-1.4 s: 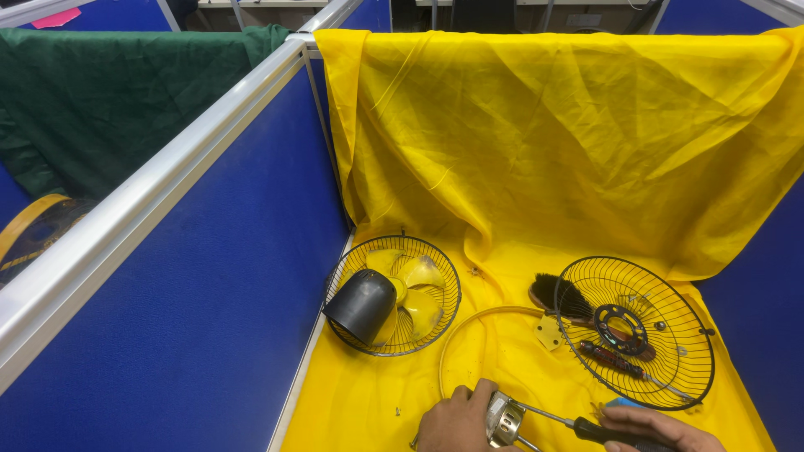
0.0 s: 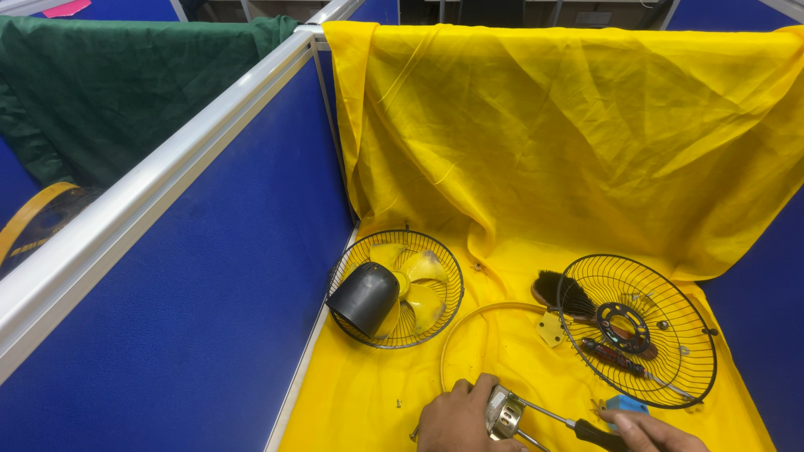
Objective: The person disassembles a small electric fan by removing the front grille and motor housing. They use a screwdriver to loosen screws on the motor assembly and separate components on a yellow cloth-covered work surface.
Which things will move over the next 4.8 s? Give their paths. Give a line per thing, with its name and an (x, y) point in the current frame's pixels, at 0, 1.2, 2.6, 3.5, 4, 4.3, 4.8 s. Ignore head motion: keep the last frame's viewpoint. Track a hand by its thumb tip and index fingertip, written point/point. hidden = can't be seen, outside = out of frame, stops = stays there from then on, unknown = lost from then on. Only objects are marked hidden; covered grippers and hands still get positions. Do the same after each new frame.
left hand: outside/(490, 380) outside/(488, 378) outside/(491, 394) outside/(491, 398) outside/(489, 396) stops
right hand: (619, 420)/(610, 416) outside/(633, 439) (619, 450)/(617, 439) (625, 444)/(605, 430) outside/(614, 447) outside/(605, 441) (624, 419)/(616, 421)

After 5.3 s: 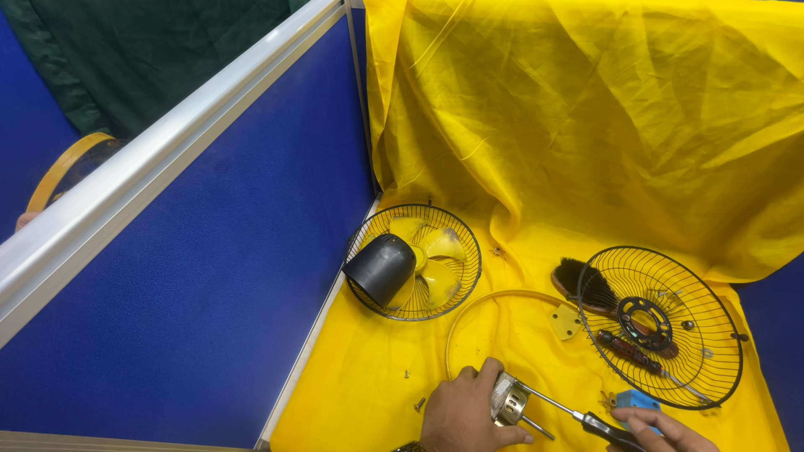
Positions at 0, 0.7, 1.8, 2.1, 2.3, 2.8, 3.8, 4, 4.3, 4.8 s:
black-handled screwdriver: (589, 418) (592, 412) (591, 419) (588, 429) (586, 429) (589, 449) (599, 444) (600, 444) (593, 430) (601, 427)
metal fan motor: (507, 401) (508, 399) (507, 401) (505, 401) (501, 405) (499, 406) (508, 398) (506, 394) (499, 384) (500, 387)
left hand: (527, 444)/(496, 377) (528, 443)/(496, 375) (528, 441)/(499, 372) (526, 443)/(494, 375) (518, 446)/(489, 377) (512, 449)/(492, 376) (516, 429)/(504, 365) (513, 419)/(500, 365) (509, 408)/(494, 353) (506, 419)/(492, 356)

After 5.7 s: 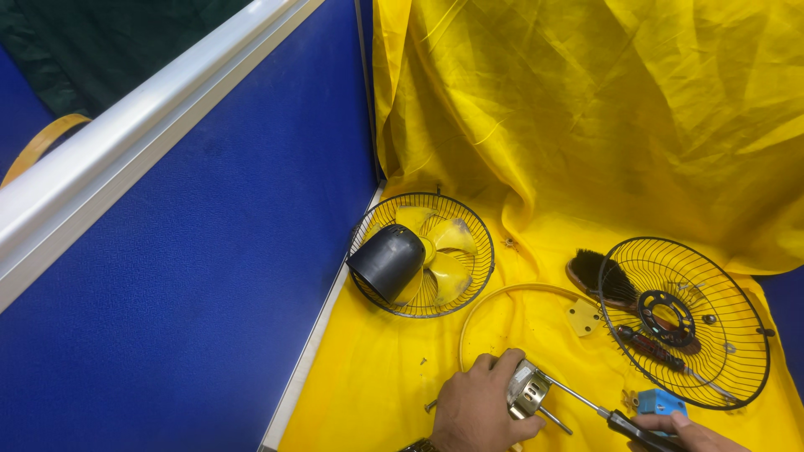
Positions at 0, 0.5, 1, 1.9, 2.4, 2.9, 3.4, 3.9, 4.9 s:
right hand: (658, 417)/(634, 420) (656, 428)/(647, 406) (658, 431)/(662, 406) (663, 419)/(656, 403) (655, 418)/(638, 408) (660, 422)/(643, 401) (655, 431)/(644, 424) (661, 438)/(662, 422) (656, 426)/(660, 409)

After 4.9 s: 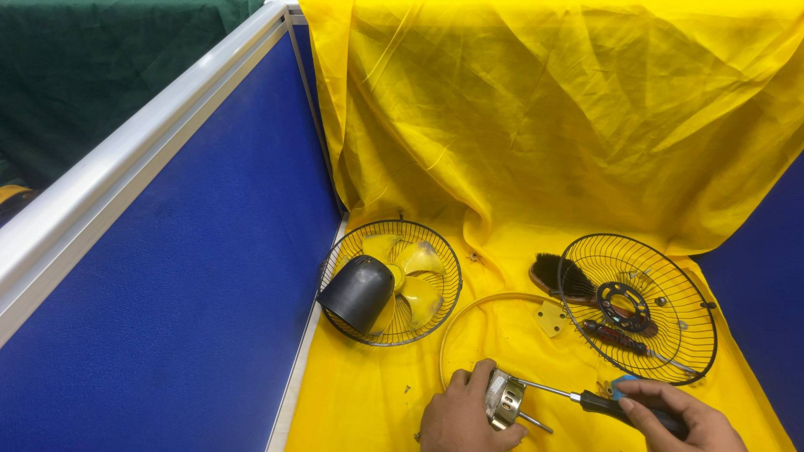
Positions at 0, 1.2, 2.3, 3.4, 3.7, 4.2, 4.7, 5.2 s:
left hand: (518, 435)/(489, 366) (517, 436)/(486, 364) (516, 437)/(484, 361) (516, 438)/(483, 359) (516, 438)/(484, 358) (515, 439)/(481, 360) (516, 439)/(481, 367) (516, 439)/(477, 354)
right hand: (628, 407)/(629, 390) (650, 391)/(640, 377) (641, 401)/(643, 380) (636, 404)/(632, 374) (635, 414)/(641, 374) (653, 408)/(651, 382) (653, 408)/(646, 385) (654, 406)/(643, 388)

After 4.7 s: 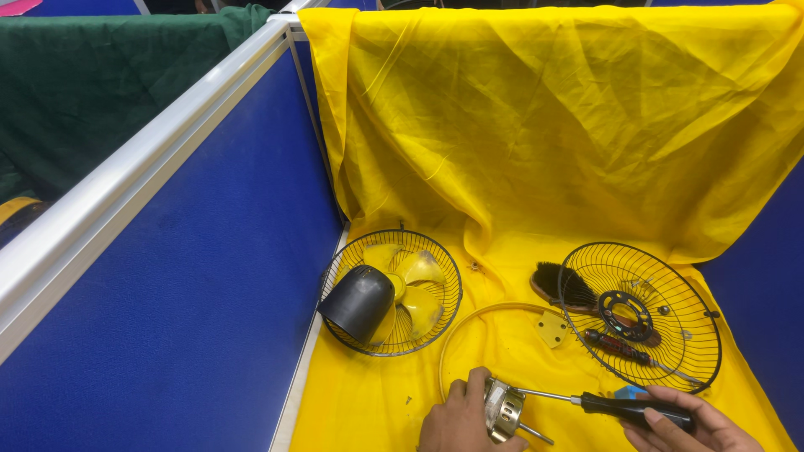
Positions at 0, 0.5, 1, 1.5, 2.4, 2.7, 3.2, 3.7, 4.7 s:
black-handled screwdriver: (589, 402) (586, 404) (587, 403) (587, 403) (602, 399) (605, 402) (610, 427) (620, 448) (623, 445)
metal fan motor: (502, 411) (502, 410) (502, 410) (502, 410) (503, 410) (506, 414) (507, 415) (517, 417) (521, 431)
left hand: (518, 447)/(483, 374) (518, 447)/(478, 361) (518, 447)/(481, 361) (518, 446)/(483, 371) (518, 445)/(487, 375) outside/(490, 381) outside/(492, 384) (546, 447)/(496, 376) (529, 408)/(518, 393)
right hand: (656, 416)/(649, 392) (657, 413)/(645, 396) (658, 414)/(645, 396) (658, 414)/(645, 397) (680, 419)/(665, 402) (687, 426)/(673, 408) (694, 451)/(683, 439) outside outside

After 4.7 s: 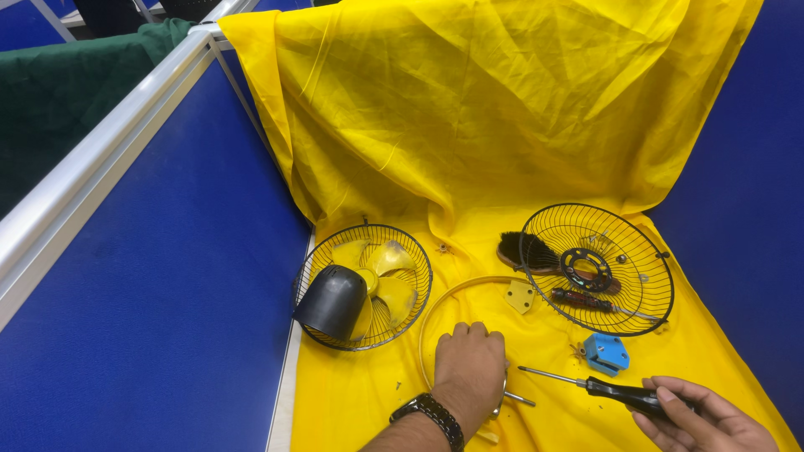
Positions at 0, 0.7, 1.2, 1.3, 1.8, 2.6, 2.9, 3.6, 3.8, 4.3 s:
black-handled screwdriver: (594, 385) (594, 383) (589, 380) (591, 382) (588, 375) (566, 354) (550, 359) (554, 359) (552, 365) (549, 363)
metal fan motor: (498, 393) (498, 393) (492, 384) (491, 383) (471, 343) (462, 362) (459, 366) (466, 368) stops
left hand: (501, 369)/(490, 356) (474, 300)/(469, 306) (533, 388)/(467, 351) (520, 389)/(461, 338) (493, 354)/(444, 301) (492, 384)/(447, 340) (499, 392)/(446, 341) (498, 403)/(456, 347) (499, 406)/(458, 349) (488, 398)/(460, 354)
right hand: (672, 398)/(659, 387) (671, 396)/(661, 385) (665, 390)/(654, 379) (667, 391)/(657, 379) (662, 385)/(652, 374) (641, 367)/(632, 357) (621, 361)/(609, 355) (615, 349)/(602, 350) (608, 357)/(594, 356) (586, 366)/(583, 358)

